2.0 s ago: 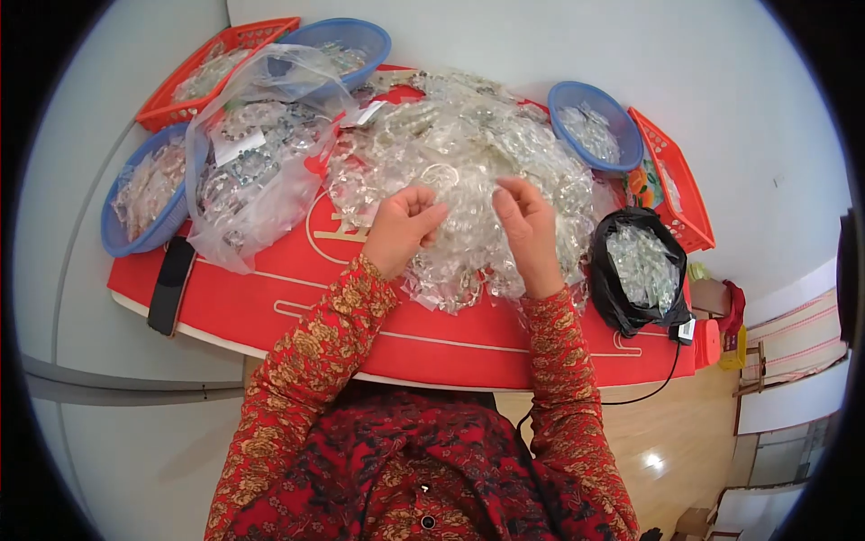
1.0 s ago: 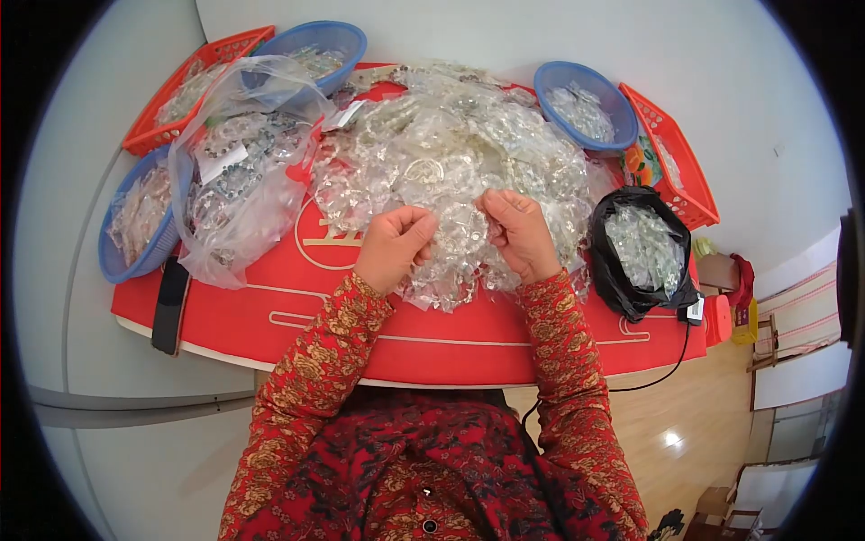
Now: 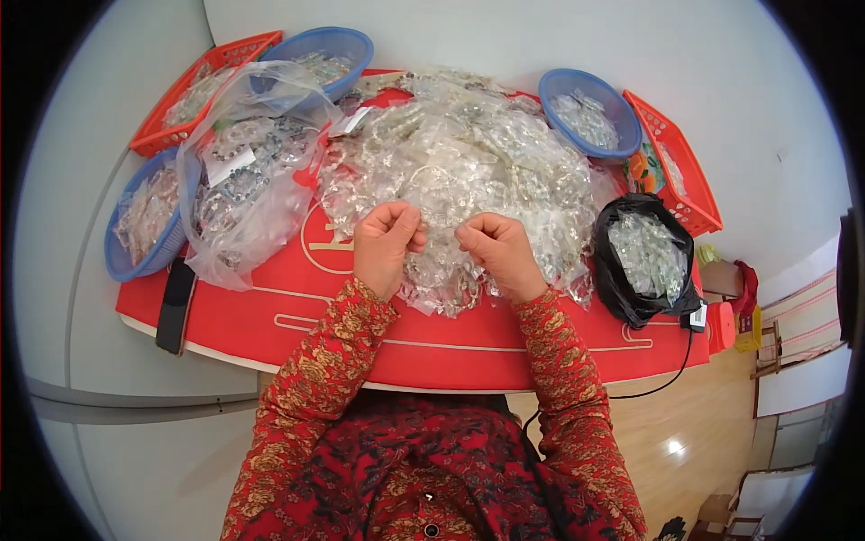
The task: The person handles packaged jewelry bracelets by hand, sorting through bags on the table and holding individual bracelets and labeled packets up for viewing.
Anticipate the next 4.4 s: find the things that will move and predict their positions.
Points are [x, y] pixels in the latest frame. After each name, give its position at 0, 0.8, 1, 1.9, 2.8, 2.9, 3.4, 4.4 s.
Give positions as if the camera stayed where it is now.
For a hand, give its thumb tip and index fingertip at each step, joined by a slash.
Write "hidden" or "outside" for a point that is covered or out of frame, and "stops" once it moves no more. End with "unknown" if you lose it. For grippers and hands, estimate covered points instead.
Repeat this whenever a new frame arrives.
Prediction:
clear-bagged silver bracelet: [439, 233] [456, 226] [459, 233] [630, 127] hidden hidden hidden hidden
clear-bagged silver bracelet: hidden hidden hidden hidden [466, 183] [464, 180] [469, 200] [448, 241]
left hand: [411, 210]/[416, 215] [429, 222]/[432, 222] [436, 227]/[439, 229] [407, 207]/[418, 218] [408, 210]/[414, 217] [408, 209]/[414, 217] [426, 216]/[430, 220] [434, 227]/[438, 231]
right hand: [462, 232]/[461, 241] [484, 220]/[479, 231] [486, 216]/[482, 223] [639, 143]/[634, 152] [480, 174]/[486, 173] [476, 173]/[482, 173] [504, 197]/[506, 195] [471, 227]/[465, 230]

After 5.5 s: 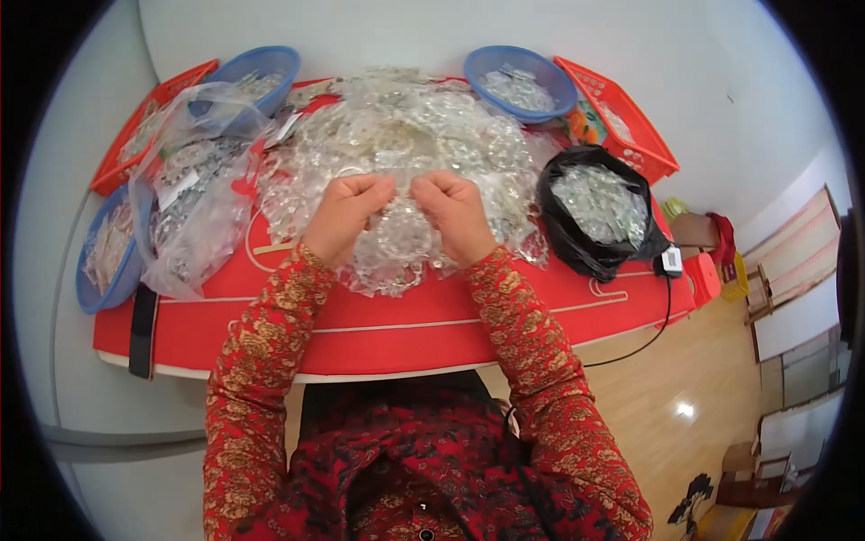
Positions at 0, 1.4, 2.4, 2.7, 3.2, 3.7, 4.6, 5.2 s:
clear-bagged silver bracelet: [401, 206] [390, 192] [380, 210] [389, 205] hidden hidden hidden hidden
clear-bagged silver bangle: [351, 174] [351, 174] [351, 174] [351, 174] [351, 174] [351, 174] [366, 184] [353, 202]
left hand: [390, 183]/[394, 200] [391, 215]/[385, 188] [360, 193]/[356, 208] [367, 200]/[370, 208] [356, 197]/[362, 195] [301, 179]/[307, 181] [342, 194]/[343, 192] [350, 202]/[349, 188]
right hand: [416, 184]/[411, 197] [397, 194]/[391, 178] [400, 205]/[400, 212] [412, 196]/[411, 203] [569, 61]/[567, 65] [388, 167]/[385, 158] [374, 181]/[381, 178] [367, 200]/[368, 199]

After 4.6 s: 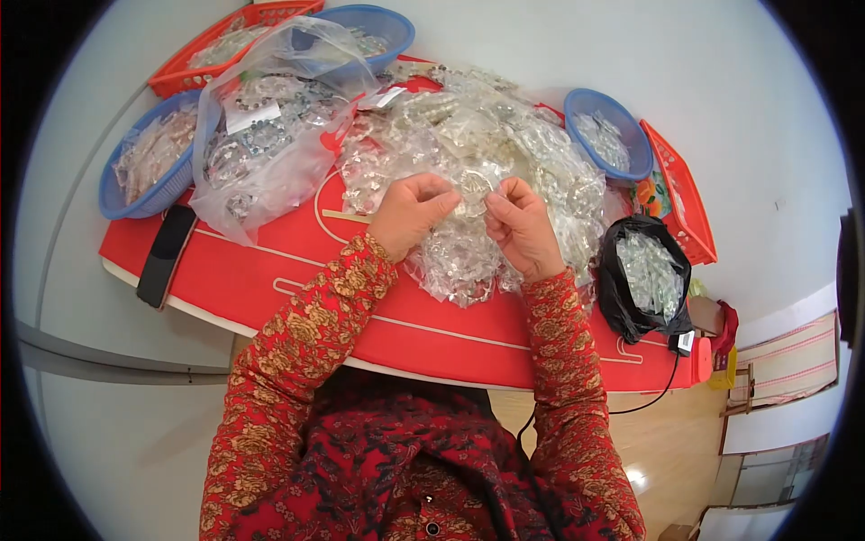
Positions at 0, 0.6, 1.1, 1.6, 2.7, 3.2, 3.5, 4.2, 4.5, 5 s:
clear-bagged silver bangle: [472, 191] [453, 203] [514, 193] [482, 202] [471, 215] [469, 210] [466, 208] [468, 201] [641, 152] hidden
left hand: [455, 195]/[452, 191] [462, 205]/[458, 190] [438, 177]/[445, 171] [457, 189]/[459, 179] [465, 212]/[465, 209] [460, 197]/[458, 203] [454, 192]/[450, 204] [445, 186]/[448, 196] [434, 182]/[440, 194] [424, 178]/[425, 184]
right hand: [492, 195]/[498, 194] [477, 210]/[476, 208] [543, 192]/[537, 194] [520, 202]/[515, 205] [502, 205]/[496, 207] [504, 203]/[503, 211] [501, 203]/[500, 211] [509, 207]/[505, 217] [653, 174]/[651, 180] [546, 173]/[538, 177]

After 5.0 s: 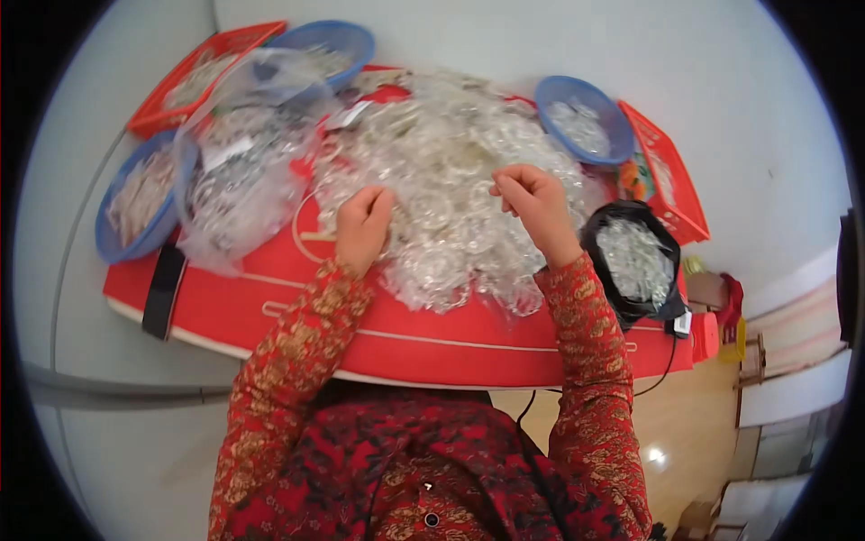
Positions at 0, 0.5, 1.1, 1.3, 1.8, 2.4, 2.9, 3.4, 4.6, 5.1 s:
white packet with purple label: [347, 115] [347, 115] [347, 115] [347, 115] [347, 115] [355, 98] [366, 108] [427, 124] [484, 229] [462, 216]
left hand: [387, 195]/[390, 200] [338, 175]/[346, 175] [368, 202]/[341, 175] [395, 204]/[367, 171] [341, 155]/[338, 148] [361, 114]/[356, 109] [353, 90]/[354, 99] [415, 114]/[418, 113] [485, 234]/[486, 229] [472, 231]/[475, 218]
right hand: [505, 176]/[499, 180] [398, 192]/[381, 175] [467, 205]/[439, 187] [489, 231]/[467, 204] [492, 236]/[482, 218] [489, 237]/[482, 224] [489, 236]/[482, 226] [490, 239]/[486, 230] [534, 233]/[529, 221] [502, 234]/[500, 242]

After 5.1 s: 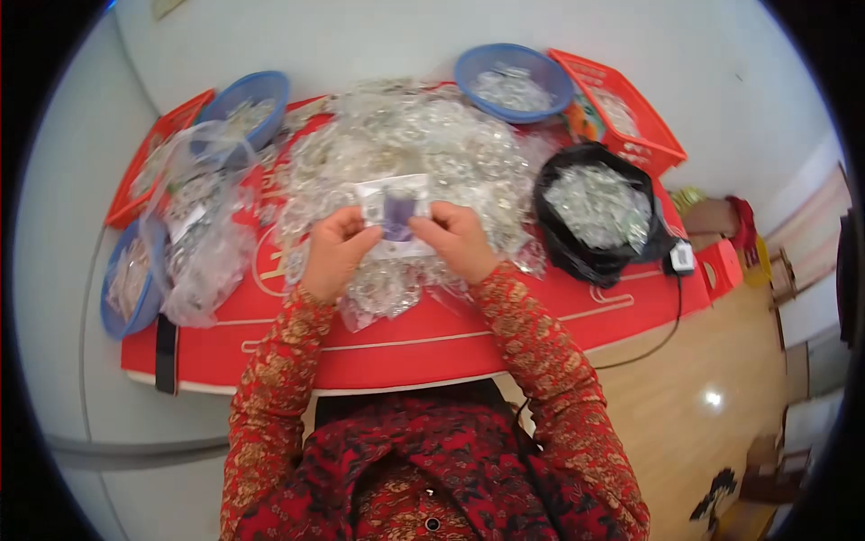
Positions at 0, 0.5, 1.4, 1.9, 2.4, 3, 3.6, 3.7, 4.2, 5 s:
white packet with purple label: [397, 216] [523, 181] [260, 204] [206, 216] stops
clear-bagged silver bracelet: hidden hidden hidden hidden hidden hidden hidden [329, 242] [313, 254] [329, 255]
left hand: [380, 229]/[381, 216] [365, 228]/[367, 214] [339, 247]/[335, 246] [334, 242]/[332, 242] [321, 232]/[321, 228] [323, 232]/[324, 229] [306, 223]/[306, 219] [304, 225]/[305, 221] [285, 227]/[287, 225] [288, 242]/[285, 243]
right hand: [416, 223]/[421, 231] [541, 189]/[532, 192] [205, 220]/[215, 228] [234, 208]/[241, 204] [402, 294]/[378, 267] [396, 186]/[400, 188] [372, 213]/[355, 196] [362, 238]/[343, 231] [338, 246]/[332, 243] [361, 224]/[367, 204]

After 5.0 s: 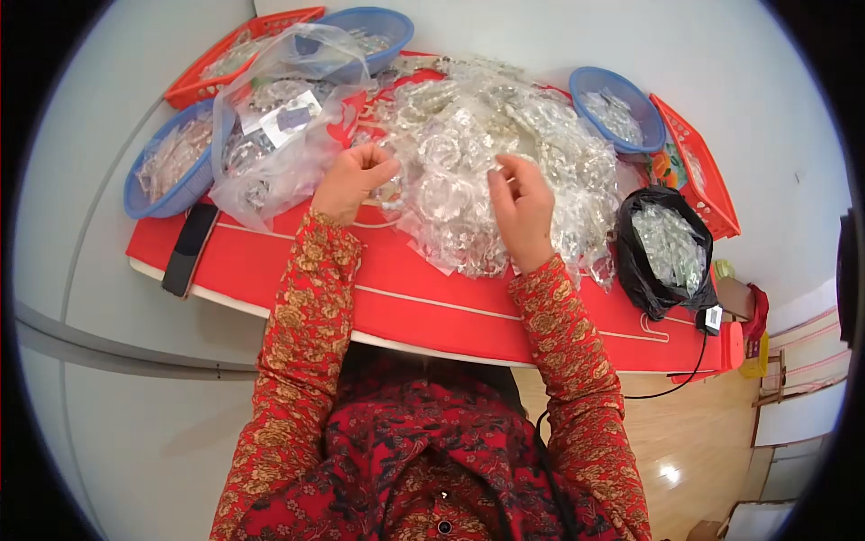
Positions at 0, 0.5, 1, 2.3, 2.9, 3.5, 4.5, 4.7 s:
clear-bagged pale bead bracelet: [393, 173] [477, 165] [492, 184] [487, 190] [474, 186] [482, 183] stops
left hand: [396, 170]/[390, 170] [476, 166]/[472, 151] [485, 186]/[481, 173] [479, 170]/[480, 180] [463, 163]/[465, 169] [471, 174]/[472, 171] [463, 166]/[463, 161] [464, 169]/[465, 161]
right hand: [488, 179]/[497, 163] [497, 176]/[493, 181] [516, 172]/[520, 179] [502, 179]/[501, 179] [485, 187]/[480, 192] [495, 180]/[490, 180] [492, 187]/[490, 187] [494, 183]/[495, 178]

